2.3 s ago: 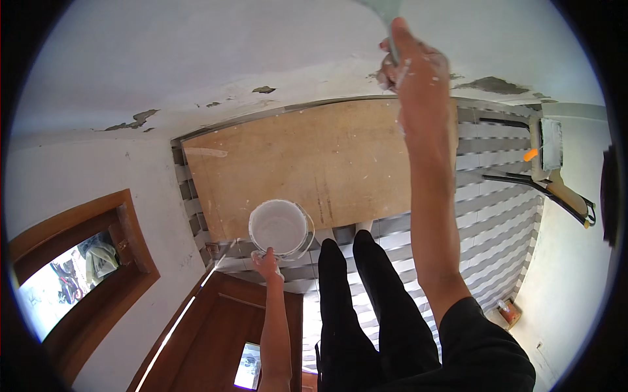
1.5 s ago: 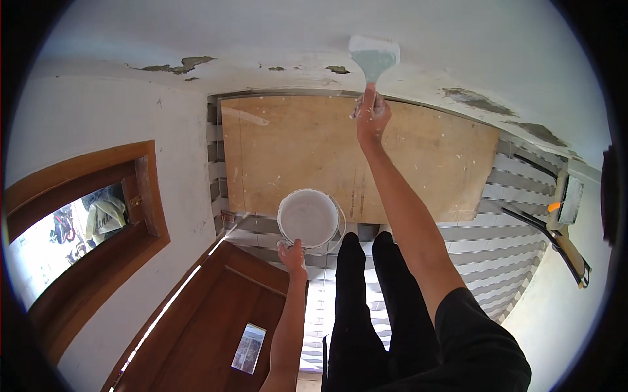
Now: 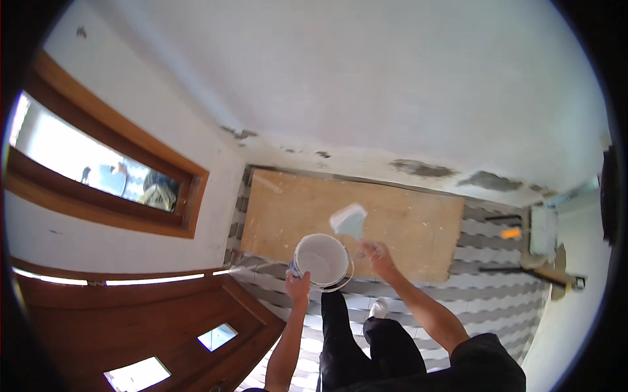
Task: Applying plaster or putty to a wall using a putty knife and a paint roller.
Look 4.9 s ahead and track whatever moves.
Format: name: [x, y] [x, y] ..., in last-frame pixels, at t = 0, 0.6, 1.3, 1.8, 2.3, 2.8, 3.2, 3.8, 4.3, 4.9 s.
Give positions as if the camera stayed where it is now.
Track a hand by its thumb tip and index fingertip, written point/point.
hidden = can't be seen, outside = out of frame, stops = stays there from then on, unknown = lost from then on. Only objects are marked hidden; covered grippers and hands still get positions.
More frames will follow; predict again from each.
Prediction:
small white paint bucket: [320, 261] [353, 284] [372, 297] [347, 288] [319, 239] [290, 224] [324, 231] [343, 214] [395, 222] [384, 228]
wide pale green paintbrush: [353, 227] [419, 287] [423, 298] [431, 292] [570, 121] [559, 63] [574, 65] hidden [524, 218] [391, 204]
left hand: [307, 274]/[293, 272] [327, 295]/[315, 291] [347, 308]/[327, 303] [321, 299]/[309, 297] [291, 255]/[280, 250] [262, 239]/[254, 237] [296, 247]/[280, 241] [311, 236]/[297, 229] [351, 235]/[332, 233] [342, 238]/[315, 227]
right hand: [364, 241]/[361, 254] [422, 312]/[410, 317] [422, 310]/[412, 318] [438, 308]/[419, 312] [574, 150]/[556, 179] [562, 79]/[553, 97] unknown

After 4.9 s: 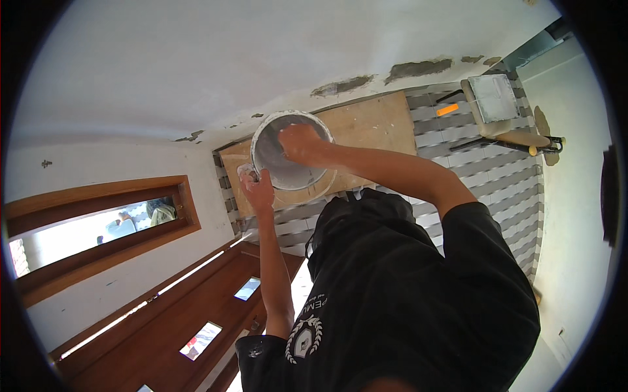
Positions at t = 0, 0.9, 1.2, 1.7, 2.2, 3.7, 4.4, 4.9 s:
small white paint bucket: [291, 151] [295, 154] [307, 161] [279, 139] [286, 146] [286, 158] stops
wide pale green paintbrush: [278, 137] [285, 153] [302, 161] [316, 99] outside hidden hidden [392, 34]
left hand: [263, 169]/[250, 170] [268, 156]/[257, 153] [284, 160]/[268, 154] [254, 152]/[245, 152] [259, 157]/[241, 156] [263, 170]/[244, 172] [262, 176]/[247, 177] [265, 177]/[253, 181]
right hand: [289, 152]/[291, 148] [300, 157]/[300, 156] [306, 166]/[309, 161] [344, 101]/[350, 110] outside outside unknown

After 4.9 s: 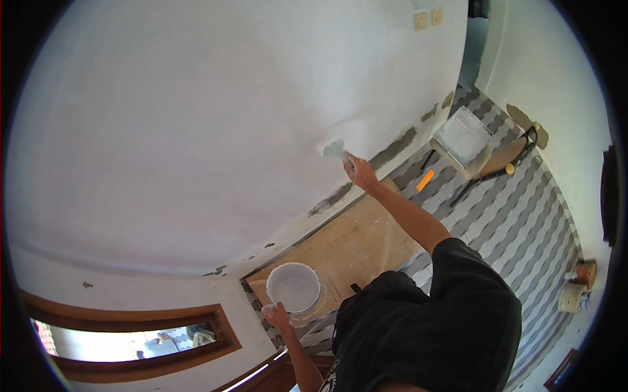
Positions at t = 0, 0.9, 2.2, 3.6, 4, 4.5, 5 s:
small white paint bucket: [293, 288] [303, 296] [312, 281] [344, 287] [379, 236] [387, 221] [379, 216]
wide pale green paintbrush: [338, 152] [369, 37] [386, 149] [396, 289] [427, 176] [465, 126] [454, 123]
left hand: [279, 304]/[272, 308] [282, 312]/[274, 315] [290, 295]/[282, 297] [308, 300]/[303, 300] [355, 252]/[345, 249] [377, 238]/[379, 239] [373, 232]/[376, 233]
right hand: [345, 162]/[347, 151] [377, 52]/[381, 46] [390, 160]/[394, 155] [431, 298]/[430, 295] [445, 177]/[443, 183] [472, 127]/[472, 131] [457, 119]/[461, 120]

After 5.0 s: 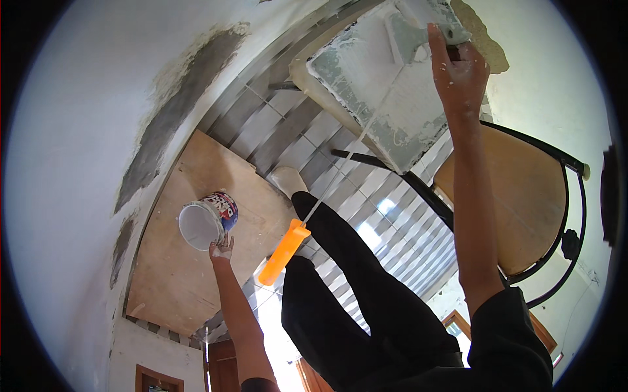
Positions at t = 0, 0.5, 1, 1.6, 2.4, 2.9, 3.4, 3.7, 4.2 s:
wide pale green paintbrush: [417, 36] [447, 33] [467, 51] [485, 72] [481, 103] [520, 109] [541, 106] [556, 118] hidden
left hand: [211, 240]/[216, 233] [225, 244]/[229, 241] [220, 261]/[228, 266] unknown
right hand: [437, 33]/[444, 39] [471, 28]/[463, 32] [476, 52]/[479, 60] [505, 74]/[497, 77] [496, 131]/[484, 124] [530, 143]/[518, 131] [550, 143]/[538, 131] [564, 152]/[550, 132] [600, 214]/[596, 200]

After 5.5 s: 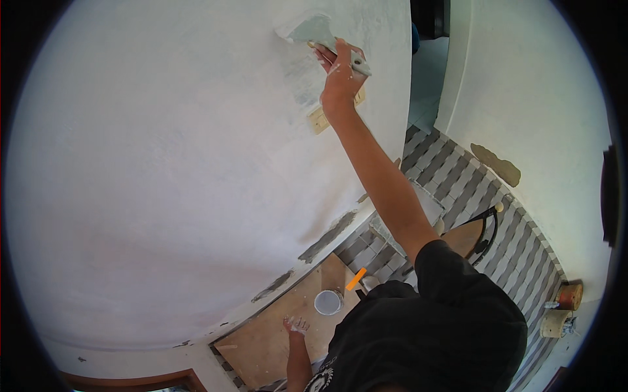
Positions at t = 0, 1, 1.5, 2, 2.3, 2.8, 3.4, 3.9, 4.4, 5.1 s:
wide pale green paintbrush: [320, 34] [337, 81] [313, 58] [310, 69] [308, 75] [305, 86] [319, 90] [331, 95] [323, 103] [310, 116]
left hand: [286, 315]/[292, 316] [283, 318]/[291, 318] [280, 321]/[288, 320] [278, 331]/[287, 331] [279, 332]/[287, 332] [281, 332]/[290, 331] [279, 336]/[288, 336] [276, 333]/[284, 333] [279, 339]/[288, 339] unknown
right hand: [340, 42]/[340, 43] [352, 78]/[353, 78] [328, 13]/[336, 27] outside [346, 32]/[343, 41] [320, 42]/[325, 58] [332, 53]/[327, 58] [333, 79]/[335, 84] outside [324, 102]/[328, 104]

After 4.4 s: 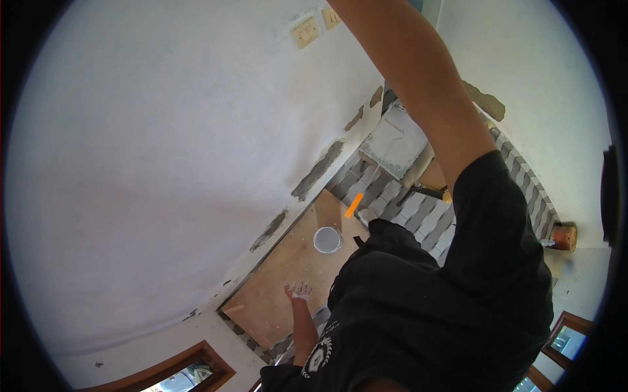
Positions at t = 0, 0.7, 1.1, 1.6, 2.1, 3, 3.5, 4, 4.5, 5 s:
wide pale green paintbrush: [308, 14] [297, 24] outside outside outside [420, 124] [413, 130] [426, 141] [423, 156] [423, 154]
right hand: outside [310, 9]/[314, 13] outside outside outside [421, 127]/[423, 124] [416, 135]/[416, 130] [434, 140]/[434, 142] [430, 154]/[432, 158] [434, 160]/[431, 161]

